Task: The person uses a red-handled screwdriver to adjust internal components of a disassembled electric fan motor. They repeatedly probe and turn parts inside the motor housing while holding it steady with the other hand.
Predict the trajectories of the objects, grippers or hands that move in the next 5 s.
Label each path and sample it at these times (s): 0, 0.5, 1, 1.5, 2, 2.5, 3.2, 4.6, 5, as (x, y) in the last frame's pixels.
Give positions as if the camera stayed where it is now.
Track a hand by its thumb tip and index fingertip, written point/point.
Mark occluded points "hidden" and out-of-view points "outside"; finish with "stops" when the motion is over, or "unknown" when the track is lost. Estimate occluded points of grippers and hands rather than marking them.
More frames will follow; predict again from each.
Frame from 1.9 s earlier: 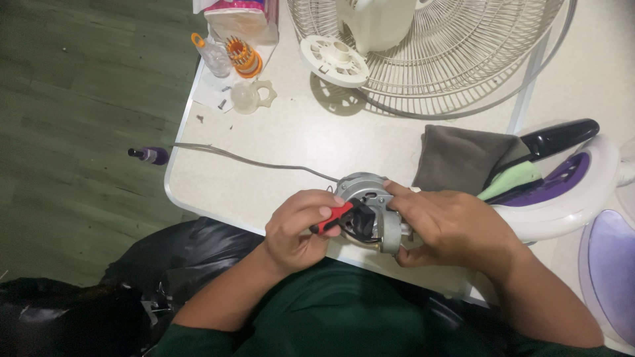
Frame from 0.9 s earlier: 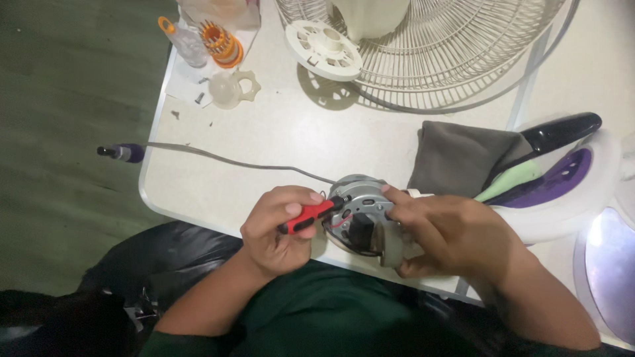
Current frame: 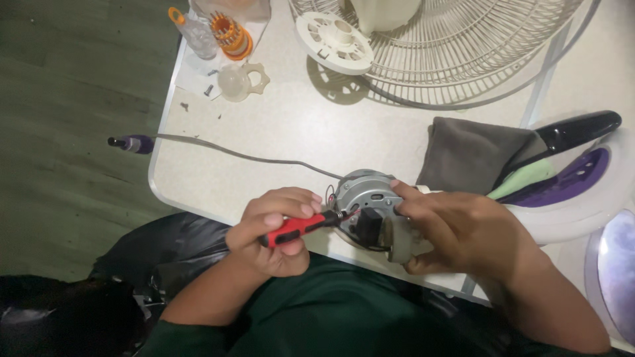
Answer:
red-handled screwdriver: (302, 227) (266, 222) (280, 248) (309, 265) (326, 252) (329, 251) (346, 249) (365, 259) (357, 260)
gray metal fan motor: (373, 210) (379, 230) (402, 250) (382, 213) (382, 205) stops
left hand: (302, 244)/(278, 215) (263, 241)/(229, 210) (275, 265)/(239, 237) (313, 284)/(286, 259) (332, 264)/(313, 246) (340, 262)/(319, 246) (354, 253)/(341, 246) (365, 256)/(372, 259) (369, 273)/(358, 275)
right hand: (409, 263)/(411, 202) (415, 280)/(423, 217) (440, 299)/(455, 235) (415, 253)/(420, 201) (420, 244)/(415, 187) (416, 245)/(413, 184) (420, 236)/(415, 179) (413, 237)/(411, 179) (417, 235)/(409, 178)

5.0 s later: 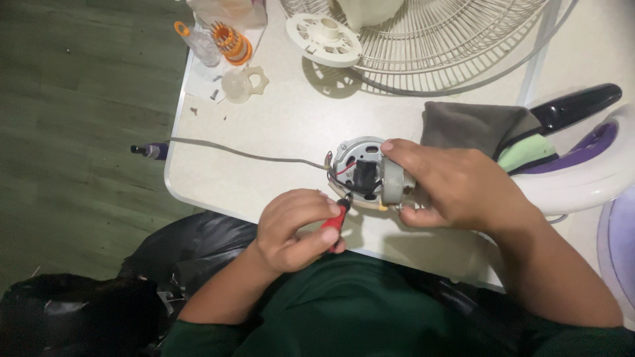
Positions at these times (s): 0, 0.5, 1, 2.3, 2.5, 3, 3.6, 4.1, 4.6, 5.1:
red-handled screwdriver: (336, 219) (329, 187) (351, 187) (312, 212) (290, 203) (257, 175) (267, 154) (283, 207) stops
left hand: (352, 235)/(333, 227) (340, 188)/(323, 159) (356, 192)/(362, 154) (330, 214)/(306, 214) (314, 208)/(273, 195) (275, 179)/(241, 164) (285, 158)/(269, 147) (281, 148)/(269, 134) (291, 184)/(272, 152) (321, 280)/(320, 248)
right hand: (401, 205)/(387, 146) (403, 201)/(387, 148) (402, 203)/(387, 147) (401, 205)/(388, 150) (402, 205)/(389, 149) (402, 206)/(391, 152) (398, 217)/(396, 162) (398, 216)/(398, 160) (399, 215)/(394, 159) (403, 209)/(399, 160)

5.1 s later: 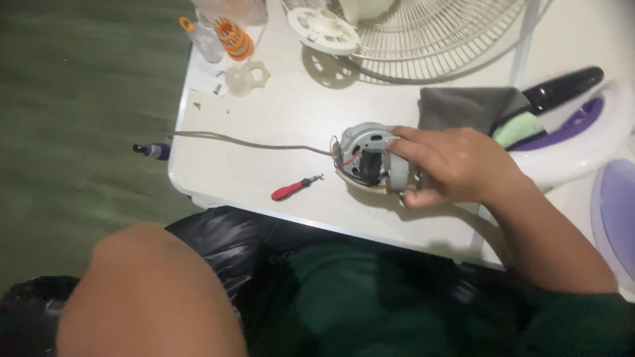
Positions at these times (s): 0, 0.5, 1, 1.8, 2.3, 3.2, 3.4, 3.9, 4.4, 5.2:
red-handled screwdriver: (294, 188) (294, 188) (293, 169) (330, 173) (345, 183) (349, 180) (364, 190) (352, 197) (359, 193) (365, 190)
left hand: (329, 254)/(328, 221) (336, 235)/(337, 213) (291, 183)/(288, 171) (331, 215)/(327, 196) (351, 212)/(352, 186) (358, 205)/(356, 181) (356, 215)/(366, 193) (350, 228)/(359, 208) (355, 225)/(365, 204) (358, 213)/(364, 190)
right hand: (402, 189)/(396, 141) (398, 195)/(394, 143) (392, 196)/(390, 146) (395, 203)/(390, 156) stops

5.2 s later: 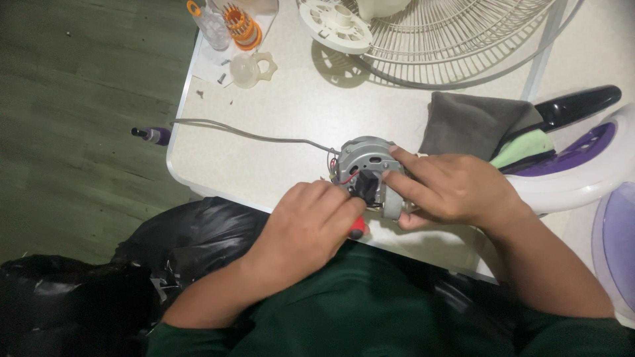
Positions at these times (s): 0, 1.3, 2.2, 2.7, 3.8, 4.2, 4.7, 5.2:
red-handled screwdriver: (356, 224) (355, 223) (327, 193) (307, 204) (351, 216) (343, 219) (344, 216) (355, 210)
left hand: (352, 228)/(360, 206) (348, 235)/(358, 213) (340, 202)/(334, 189) (321, 209)/(318, 196) (343, 221)/(359, 197) (339, 236)/(352, 213) (341, 222)/(352, 197) (346, 215)/(361, 190)

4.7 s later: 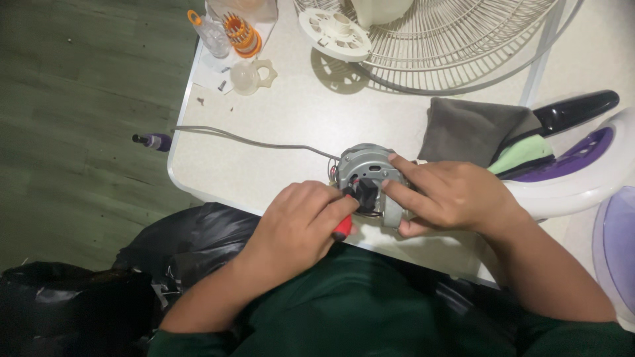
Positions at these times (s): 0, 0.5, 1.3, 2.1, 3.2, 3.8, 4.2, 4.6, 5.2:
red-handled screwdriver: (344, 220) (356, 215) (336, 229) (359, 205) (325, 188) (285, 192) (274, 179) (285, 163) (288, 162)
left hand: (342, 227)/(353, 202) (347, 219)/(361, 195) (343, 243)/(346, 220) (361, 212)/(371, 186) (343, 197)/(337, 177) (291, 204)/(288, 179) (271, 179)/(268, 168) (286, 161)/(275, 154) (363, 214)/(358, 159)
right hand: (392, 222)/(391, 180) (392, 225)/(390, 179) (393, 224)/(391, 181) (392, 225)/(406, 187) (395, 225)/(410, 190) (393, 220)/(403, 175) (395, 220)/(404, 167) (400, 216)/(407, 163) (407, 218)/(404, 166)

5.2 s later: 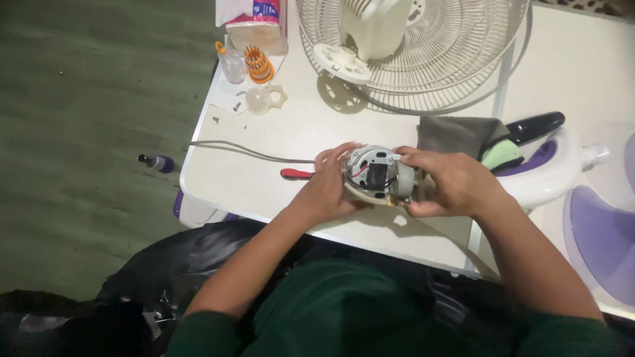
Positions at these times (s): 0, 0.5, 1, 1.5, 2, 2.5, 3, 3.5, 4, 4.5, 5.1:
red-handled screwdriver: (301, 175) (301, 175) (301, 175) (301, 175) (301, 175) (301, 175) (301, 175) (301, 175) (301, 175) (305, 161) (300, 164)
gray metal fan motor: (378, 175) (407, 181) (350, 184) (349, 185) (354, 164) (354, 164) (356, 155) stops
white and purple fan stand: (539, 175) (559, 191) (548, 199) (542, 221) (545, 208) (541, 223) (538, 231) (525, 214) stops
left hand: (369, 211)/(366, 159) (395, 228)/(362, 155) (357, 216)/(331, 173) (349, 197)/(346, 184) (350, 173)/(361, 170) (337, 158)/(366, 172) (321, 155)/(362, 176) (321, 160)/(358, 175) (333, 187)/(344, 180) (312, 179)/(313, 161) (295, 172)/(296, 158)
right hand: (411, 207)/(408, 159) (441, 205)/(460, 137) (390, 215)/(392, 142) (381, 214)/(365, 183) (389, 182)/(373, 157) (385, 175)/(375, 145) (390, 155)/(380, 133) (379, 187)/(370, 129) stops

